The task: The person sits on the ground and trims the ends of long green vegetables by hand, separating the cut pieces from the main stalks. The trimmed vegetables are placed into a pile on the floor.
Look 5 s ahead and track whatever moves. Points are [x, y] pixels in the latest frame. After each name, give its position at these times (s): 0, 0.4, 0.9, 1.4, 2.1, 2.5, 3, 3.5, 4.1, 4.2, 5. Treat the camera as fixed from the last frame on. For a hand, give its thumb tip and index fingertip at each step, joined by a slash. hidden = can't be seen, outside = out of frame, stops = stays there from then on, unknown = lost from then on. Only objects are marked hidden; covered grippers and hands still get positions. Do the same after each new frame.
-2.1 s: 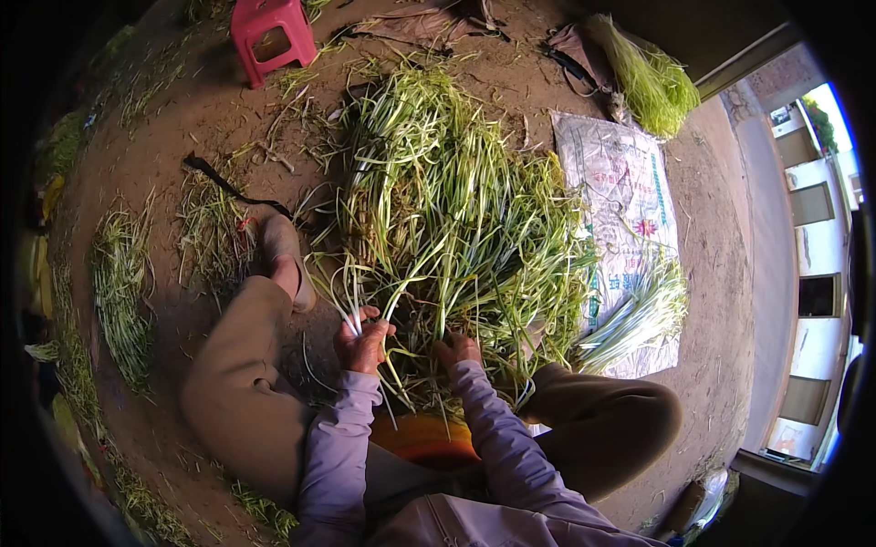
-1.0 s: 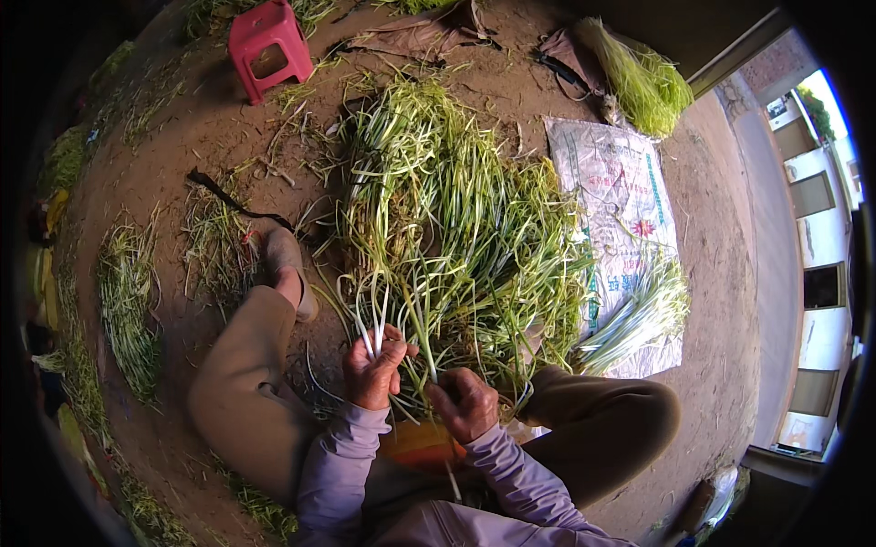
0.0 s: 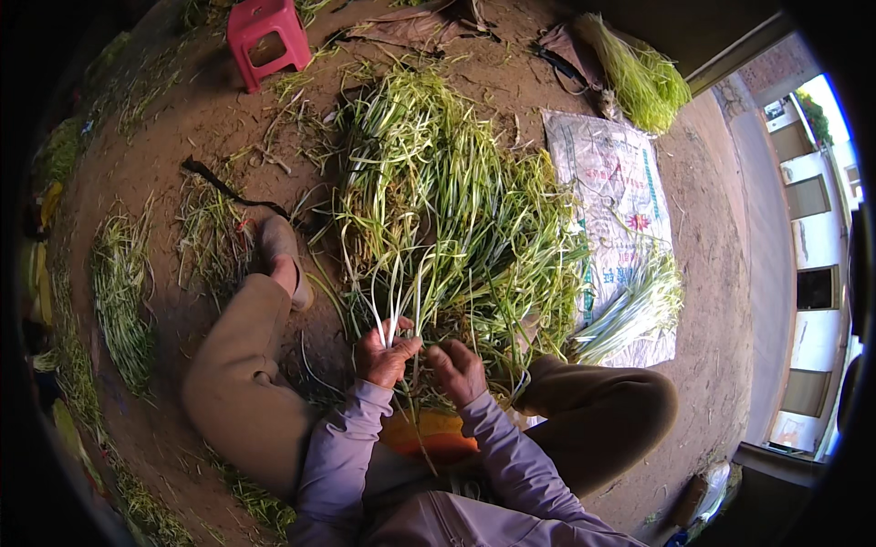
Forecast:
bunch of trimmed pale stalks: [386, 330] [396, 335] [406, 340] [389, 331] [385, 330] [381, 326] [330, 312] [342, 324] [346, 319] [345, 320] [299, 311]
long green vegetable stalk: [416, 342] [424, 340] [432, 345] [414, 340] [410, 338] [401, 332] [354, 340] [366, 335] [369, 341] [370, 343] [335, 344]
left hand: [418, 340]/[410, 328] [424, 349]/[419, 333] [426, 354]/[421, 358] [409, 335]/[419, 346] [403, 331]/[411, 336] [395, 331]/[406, 335] [338, 315]/[351, 315] [353, 323]/[369, 323] [353, 316]/[367, 320] [354, 316]/[367, 320] [305, 310]/[312, 315]
right hand: [432, 352]/[432, 351] [436, 329]/[436, 335] [437, 348]/[446, 349] [435, 380]/[440, 372] [424, 369]/[423, 361] [437, 352]/[435, 358] [448, 381]/[456, 383] [412, 364]/[414, 338] [415, 392]/[405, 394] [410, 401]/[403, 401] [463, 473]/[442, 473]

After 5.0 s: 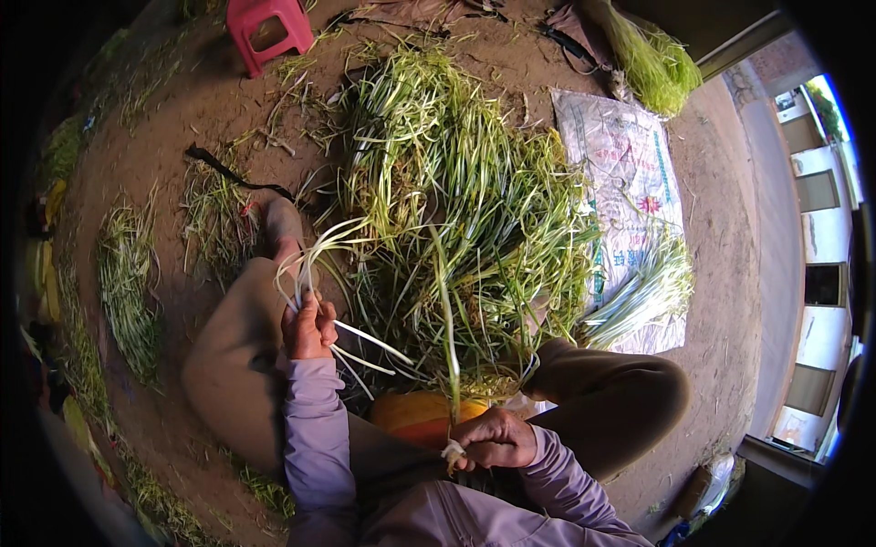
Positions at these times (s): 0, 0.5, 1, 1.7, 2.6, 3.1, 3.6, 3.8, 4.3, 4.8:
bunch of trimmed pale stalks: [302, 293] [263, 290] [299, 286] [323, 303] [311, 296] [322, 300] [362, 306] [363, 306] [346, 297] [344, 300]
long green vegetable stalk: hidden hidden hidden [421, 289] [421, 272] [415, 275] [423, 286] [422, 289] [377, 305] [370, 310]
left hand: [309, 291]/[316, 296] [262, 301]/[282, 294] [307, 293]/[321, 297] [345, 303]/[351, 305] [323, 290]/[343, 305] [344, 299]/[353, 305] [402, 322]/[396, 310] [398, 320]/[393, 310] [373, 304]/[368, 296] [362, 304]/[363, 289]
right hand: [470, 460]/[447, 460] [436, 335]/[445, 334] [398, 312]/[408, 316] [411, 325]/[412, 325] [385, 300]/[388, 302] [395, 293]/[395, 302] [402, 337]/[412, 339] [403, 335]/[409, 339] [406, 371]/[400, 360] [432, 409]/[435, 408]

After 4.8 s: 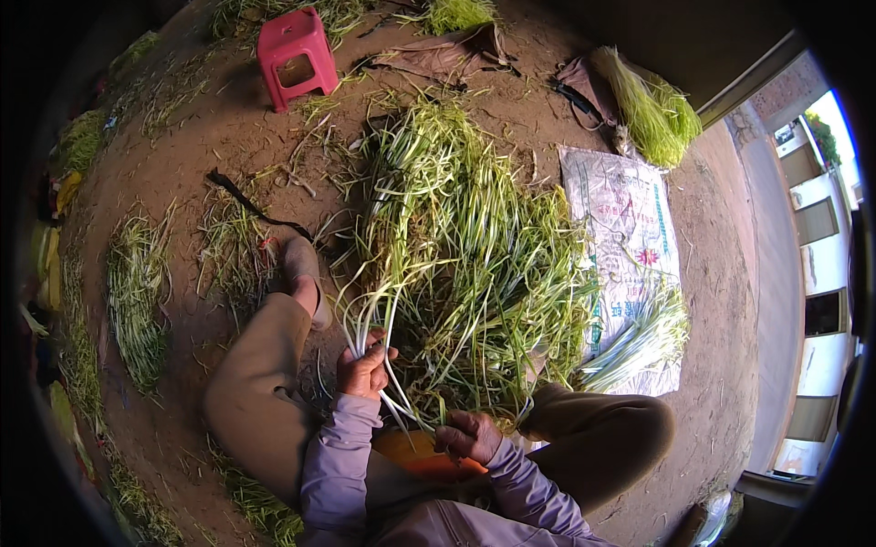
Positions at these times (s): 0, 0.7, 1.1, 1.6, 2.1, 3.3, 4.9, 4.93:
bunch of trimmed pale stalks: [363, 342] [348, 337] [395, 357] [363, 350] [300, 328] [309, 338] [361, 336] [362, 336]
long green vegetable stalk: [387, 353] [375, 347] [426, 352] [392, 357] [338, 350] [361, 361] hidden hidden
left hand: [380, 347]/[381, 333] [365, 338]/[373, 329] [421, 368]/[427, 367] [381, 346]/[391, 347] [314, 322]/[325, 323] [319, 328]/[333, 332] [383, 335]/[389, 338] [384, 335]/[390, 338]
right hand: [439, 444]/[442, 444] [468, 448]/[474, 442] [436, 350]/[423, 352] [456, 353]/[452, 355] [460, 363]/[470, 364] [517, 337]/[509, 339] [483, 294]/[486, 296] [483, 297]/[487, 299]

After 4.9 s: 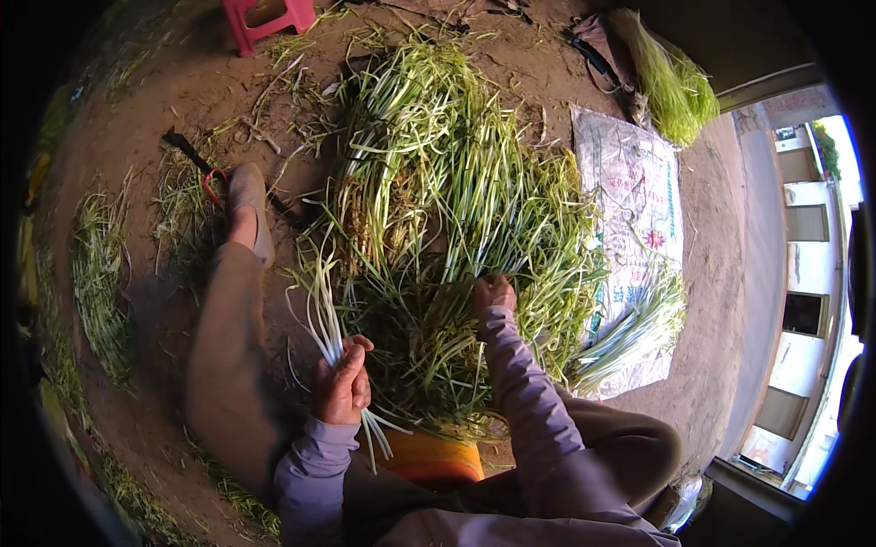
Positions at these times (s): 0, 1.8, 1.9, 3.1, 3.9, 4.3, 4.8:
bunch of trimmed pale stalks: [333, 349] [391, 358] [392, 358] [378, 355] [381, 357] [361, 352] [319, 352]
long green vegetable stalk: [485, 263] [439, 345] [439, 345] [423, 358] [411, 348] [397, 345] [365, 346]
left hand: [360, 348]/[367, 348] [421, 378]/[416, 353] [425, 383]/[421, 358] [411, 370]/[411, 350] [412, 374]/[401, 345] [398, 365]/[382, 334] [361, 359]/[349, 324]
right hand: [477, 278]/[481, 279] [429, 386]/[430, 377] [430, 383]/[431, 375] [412, 404]/[412, 393] [431, 392]/[431, 397] [426, 424]/[435, 421] [458, 426]/[460, 423]

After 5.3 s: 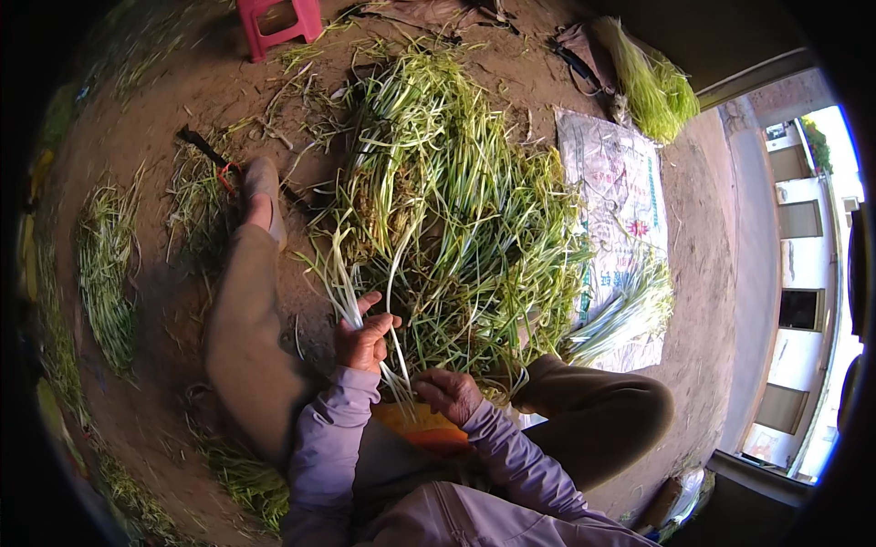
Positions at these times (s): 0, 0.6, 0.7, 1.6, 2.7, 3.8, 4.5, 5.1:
bunch of trimmed pale stalks: [352, 315] [358, 308] [368, 311] [383, 323] [360, 313] [310, 313] [333, 310] [354, 314]
long green vegetable stalk: [389, 304] [395, 307] [405, 301] [419, 306] [390, 300] [324, 278] [352, 279] [380, 282]
left hand: [388, 317]/[378, 298] [396, 313]/[385, 296] [405, 318]/[394, 300] [419, 334]/[410, 319] [388, 317]/[388, 306] [319, 302]/[333, 302] [344, 298]/[361, 309] [370, 308]/[384, 316]
right hand: [419, 387]/[414, 383] [473, 379]/[474, 367] [450, 367]/[449, 351] [427, 345]/[432, 341] [526, 297]/[520, 291] [468, 287]/[476, 289] [508, 276]/[512, 278] [503, 266]/[513, 273]

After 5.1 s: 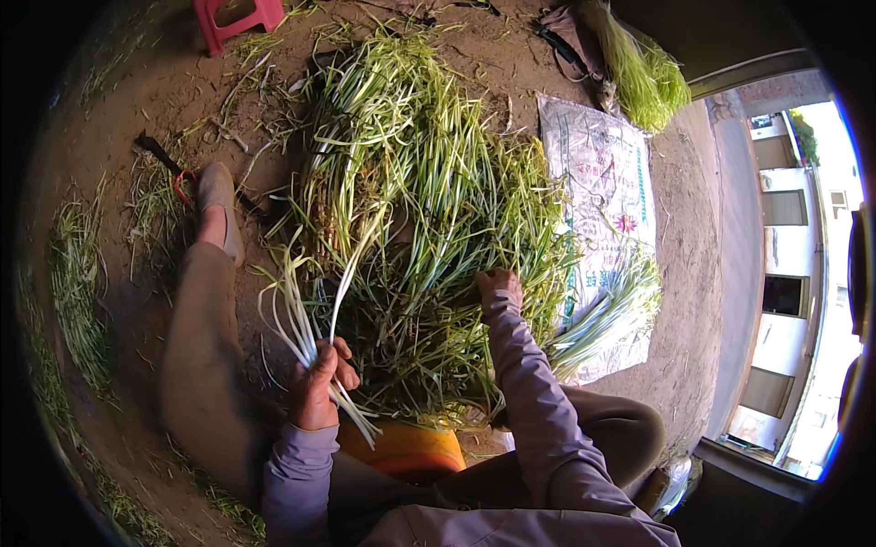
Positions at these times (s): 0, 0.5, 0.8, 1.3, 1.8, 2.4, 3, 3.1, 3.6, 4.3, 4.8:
bunch of trimmed pale stalks: [309, 353] [316, 356] [328, 360] [370, 362] [389, 366] [359, 356] [331, 354] [332, 355] [311, 358] [350, 357] [369, 360]
long green vegetable stalk: [335, 315] [344, 317] [360, 323] [395, 334] [411, 342] [374, 329] [348, 330] [349, 330] [326, 328] [368, 335] [390, 339]
long green vegetable stalk: [485, 257] [508, 275] [510, 305] [479, 335] [431, 354] [396, 369] [382, 372] [384, 376] [365, 377] [399, 372] [396, 376]
left hand: [325, 347]/[343, 352] [335, 352]/[349, 357] [358, 362]/[365, 361] [402, 367]/[400, 364] [426, 377]/[419, 368] [395, 362]/[384, 348] [375, 363]/[360, 342] [376, 362]/[361, 341] [355, 364]/[340, 341] [385, 364]/[379, 349] [393, 360]/[401, 364]
right hand: [479, 273]/[491, 279] [508, 290]/[509, 292] [512, 329]/[520, 321] [485, 362]/[490, 359] [432, 398]/[438, 387] [445, 423]/[449, 414] [431, 453]/[432, 445] [430, 447]/[431, 439] [444, 442]/[446, 436] [419, 423]/[415, 420] [395, 425]/[397, 420]

